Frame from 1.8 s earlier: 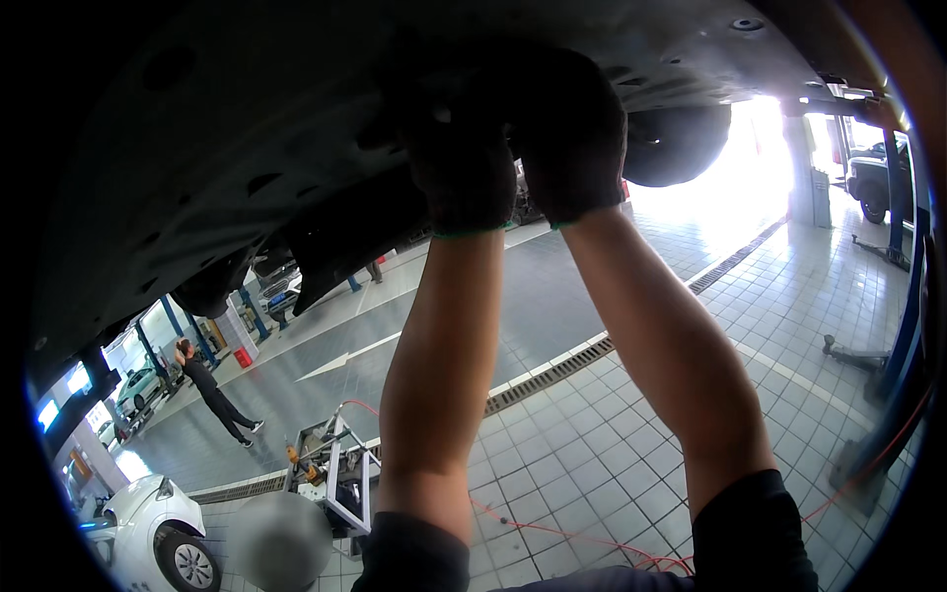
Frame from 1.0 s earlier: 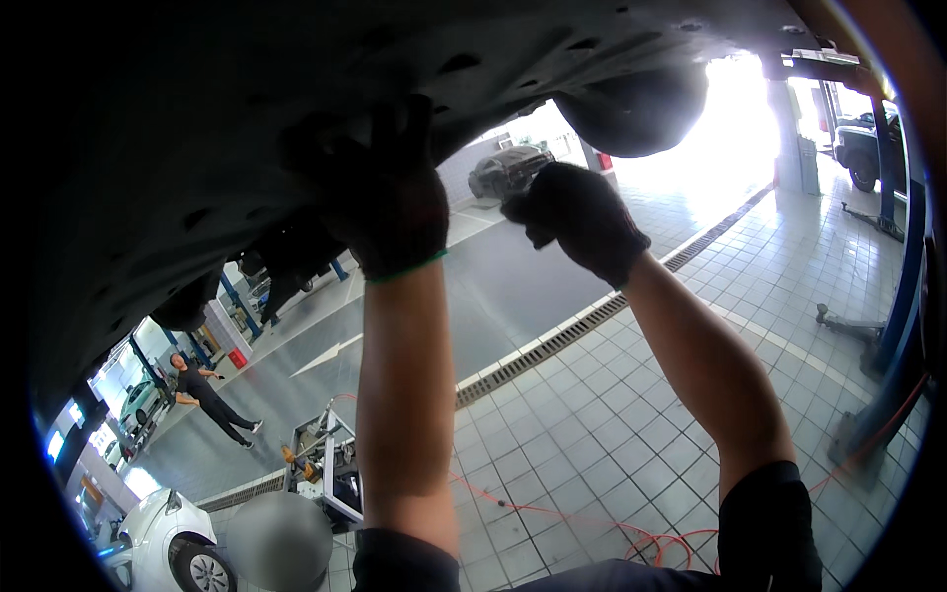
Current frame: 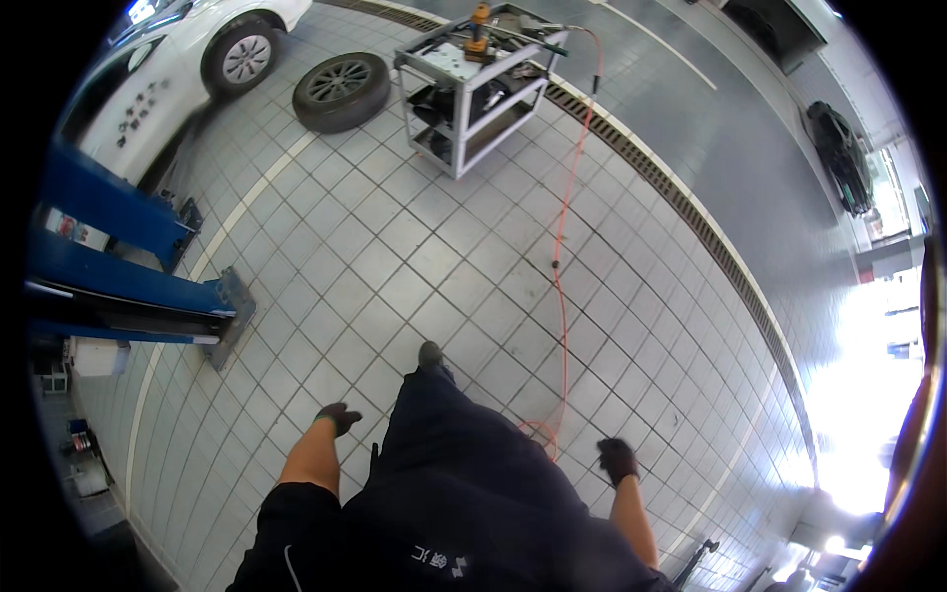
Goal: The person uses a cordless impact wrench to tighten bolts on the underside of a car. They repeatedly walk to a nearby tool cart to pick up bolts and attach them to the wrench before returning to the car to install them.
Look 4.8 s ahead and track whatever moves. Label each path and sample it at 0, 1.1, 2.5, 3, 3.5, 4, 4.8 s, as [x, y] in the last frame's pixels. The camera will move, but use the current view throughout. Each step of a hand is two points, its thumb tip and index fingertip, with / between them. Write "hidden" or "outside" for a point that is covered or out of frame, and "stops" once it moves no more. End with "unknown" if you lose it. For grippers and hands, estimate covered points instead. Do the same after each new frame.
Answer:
yellow cordless impact wrench: [478, 33] [478, 33] [516, 38] [509, 49] [506, 48] [499, 41] [469, 72]
left hand: [363, 415]/[350, 406] [357, 160]/[344, 169] [471, 32]/[468, 35] [477, 42]/[479, 40] [457, 12]/[460, 12] outside/[461, 10] [464, 7]/[468, 17]
right hand: [604, 439]/[604, 442] [540, 75]/[545, 79] [499, 42]/[508, 45] [490, 54]/[498, 58] [488, 50]/[496, 52] [486, 39]/[490, 33] [445, 67]/[459, 63]

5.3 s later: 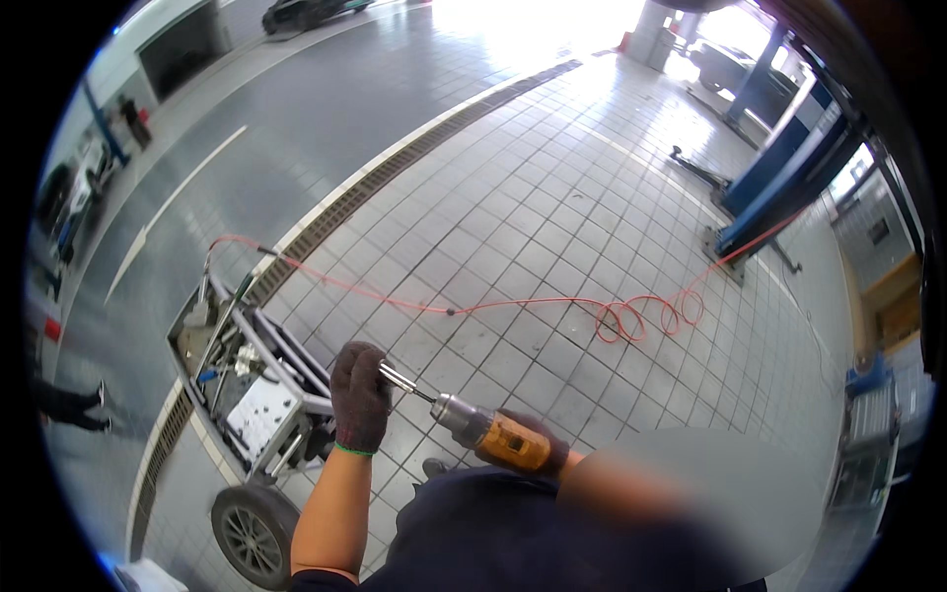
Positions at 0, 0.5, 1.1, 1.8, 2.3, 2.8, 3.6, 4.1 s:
yellow cordless impact wrench: [491, 432] [706, 381] [807, 249] [878, 192] [903, 176] [901, 173] [895, 159] [894, 154]
left hand: [380, 350]/[388, 358] [700, 270]/[698, 276] [861, 181]/[865, 170] unknown
right hand: [489, 455]/[481, 425] [699, 395]/[709, 361] [797, 247]/[815, 226] [874, 192]/[881, 172] [900, 180]/[907, 170] [901, 183]/[903, 163] [895, 167]/[896, 155] [893, 154]/[896, 146]

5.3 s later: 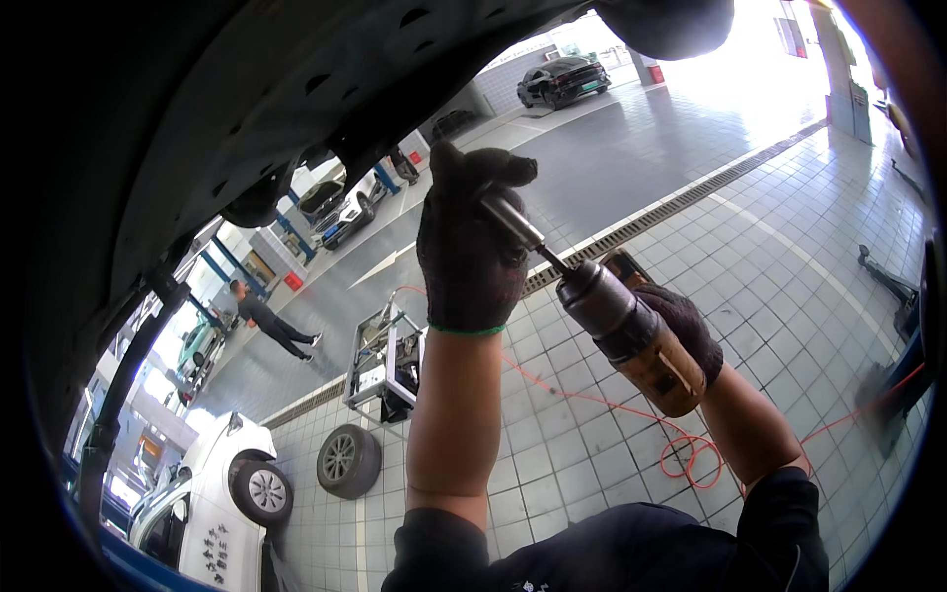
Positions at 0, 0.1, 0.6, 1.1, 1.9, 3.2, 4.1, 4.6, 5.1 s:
yellow cordless impact wrench: [633, 334] [645, 324] [703, 226] [734, 66] [716, 52] [767, 187] [835, 245] [863, 152] [822, 58]
left hand: [429, 156]/[500, 161] [433, 152]/[505, 153] outside/[659, 28] outside outside [620, 234]/[618, 220] [794, 129]/[789, 103] [833, 57]/[826, 47] unknown
right hand: [623, 367]/[612, 315] [635, 356]/[622, 309] [682, 241]/[686, 198] [733, 80]/[721, 44] [710, 64]/[701, 41] [766, 207]/[752, 159] [837, 252]/[824, 239] [859, 162]/[850, 141] [823, 69]/[816, 41]

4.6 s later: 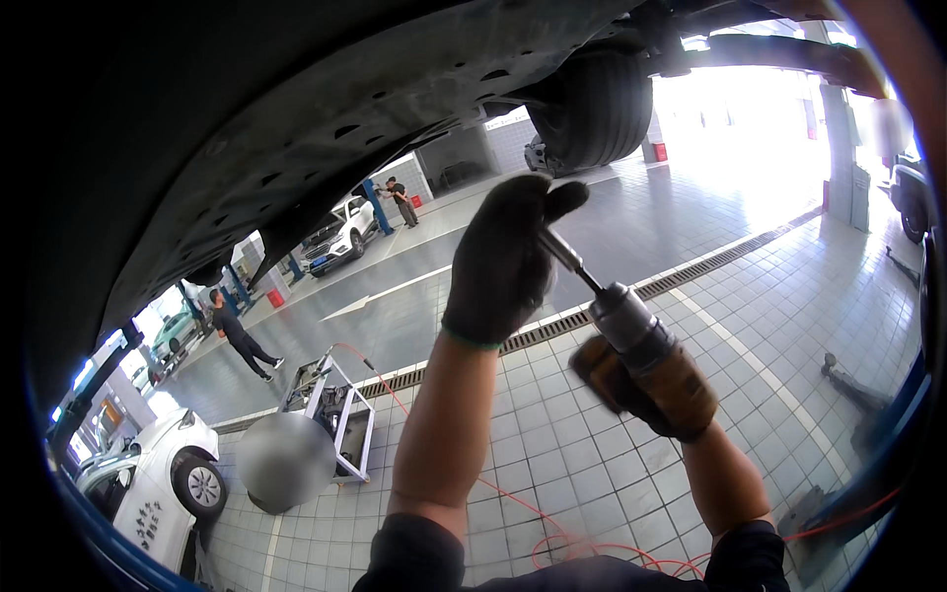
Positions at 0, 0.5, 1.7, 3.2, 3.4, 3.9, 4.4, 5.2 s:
yellow cordless impact wrench: [651, 361] [589, 200] [575, 192] [578, 184] [582, 189] [580, 179] [564, 171] [589, 170]
left hand: [547, 215]/[560, 189] [560, 41]/[557, 32] [540, 85]/[536, 59] [466, 54]/[447, 43] [461, 236]/[449, 229] [460, 344]/[444, 339] [623, 227]/[559, 172] [631, 223]/[560, 161]
right hand: [620, 381]/[616, 346] [580, 225]/[592, 166] [551, 203]/[551, 182] [541, 197]/[543, 162] [528, 207]/[532, 178] [571, 190]/[587, 140] [554, 186]/[545, 158] [534, 226]/[536, 199]

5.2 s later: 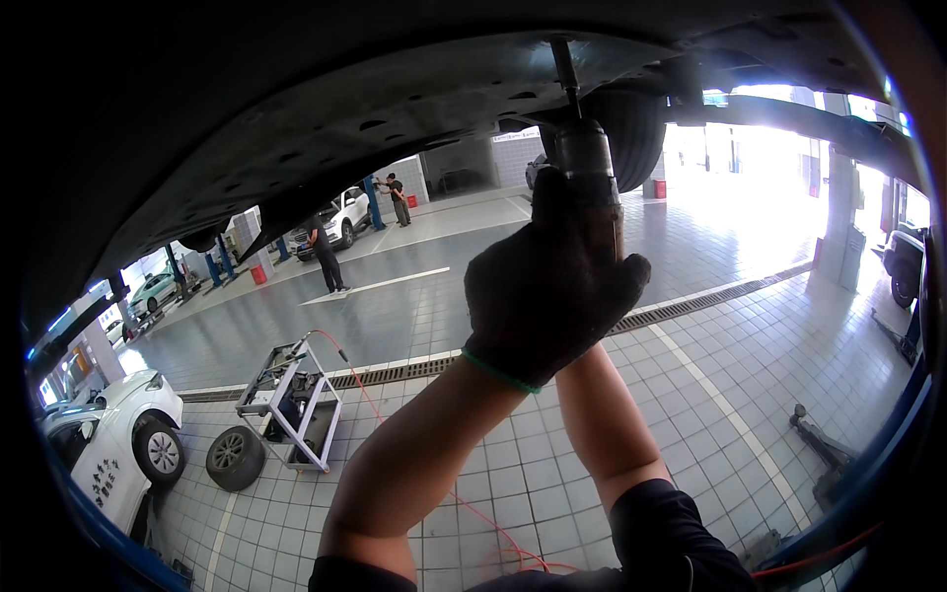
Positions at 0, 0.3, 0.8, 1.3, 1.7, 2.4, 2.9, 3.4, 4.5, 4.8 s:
yellow cordless impact wrench: [595, 207] [594, 208] [609, 208] [607, 197] [604, 200] [587, 199] [578, 219] [588, 218] [602, 215] [597, 212]
left hand: [626, 262]/[573, 199] [619, 261]/[569, 200] [643, 255]/[589, 193] [638, 231]/[568, 172] [644, 239]/[569, 172] [591, 91]/[561, 72] [567, 77]/[584, 61] [575, 93]/[585, 83] [576, 77]/[595, 68] [582, 80]/[586, 74]
right hand: [538, 250]/[542, 226] [534, 257]/[539, 231] [575, 232]/[583, 208] [557, 235]/[564, 211] [576, 227]/[583, 204] [580, 180]/[589, 156] [537, 217]/[557, 197] [531, 231]/[560, 202] [544, 239]/[549, 212] [534, 235]/[542, 210]

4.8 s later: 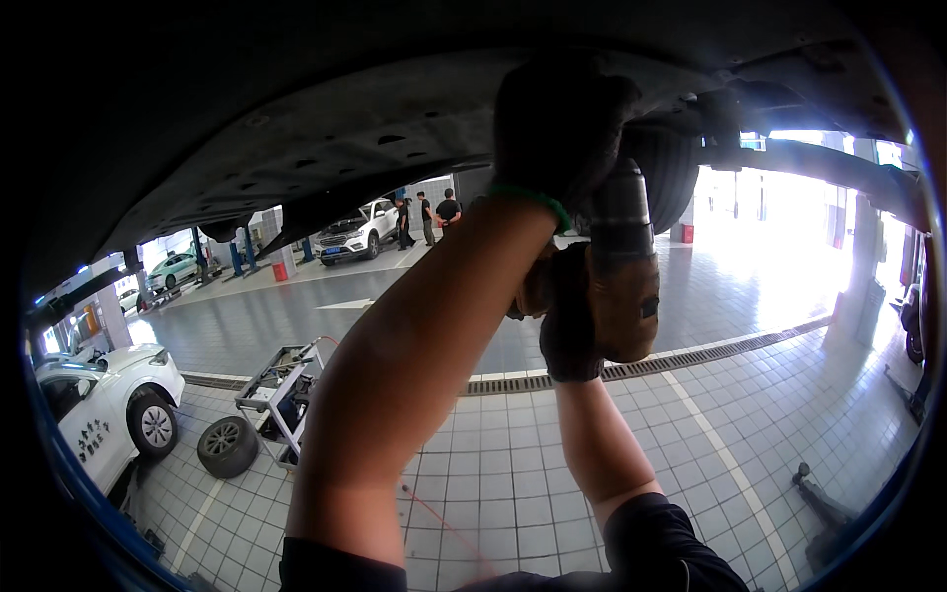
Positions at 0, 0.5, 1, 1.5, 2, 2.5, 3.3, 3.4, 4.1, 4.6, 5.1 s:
yellow cordless impact wrench: [620, 258] [612, 256] [608, 256] [608, 257] [619, 256] [603, 309] [631, 293] [628, 266] [605, 256] [596, 261] [604, 255]
left hand: [616, 108]/[621, 101] [616, 97]/[614, 98] [610, 83]/[606, 81] [617, 95]/[613, 85] [603, 92]/[602, 93] [630, 179]/[629, 174] [618, 157]/[640, 140] [614, 135]/[635, 117] [614, 121]/[604, 122] [618, 81]/[595, 83] [589, 110]/[614, 98]
right hand: [549, 277]/[561, 250] [552, 262]/[568, 238] [548, 259]/[565, 234] [547, 272]/[568, 244] [535, 271]/[553, 245] [556, 288]/[576, 258] [564, 297]/[608, 264] [555, 274]/[591, 241] [522, 270]/[548, 239] [515, 261]/[511, 263] [545, 255]/[574, 230]

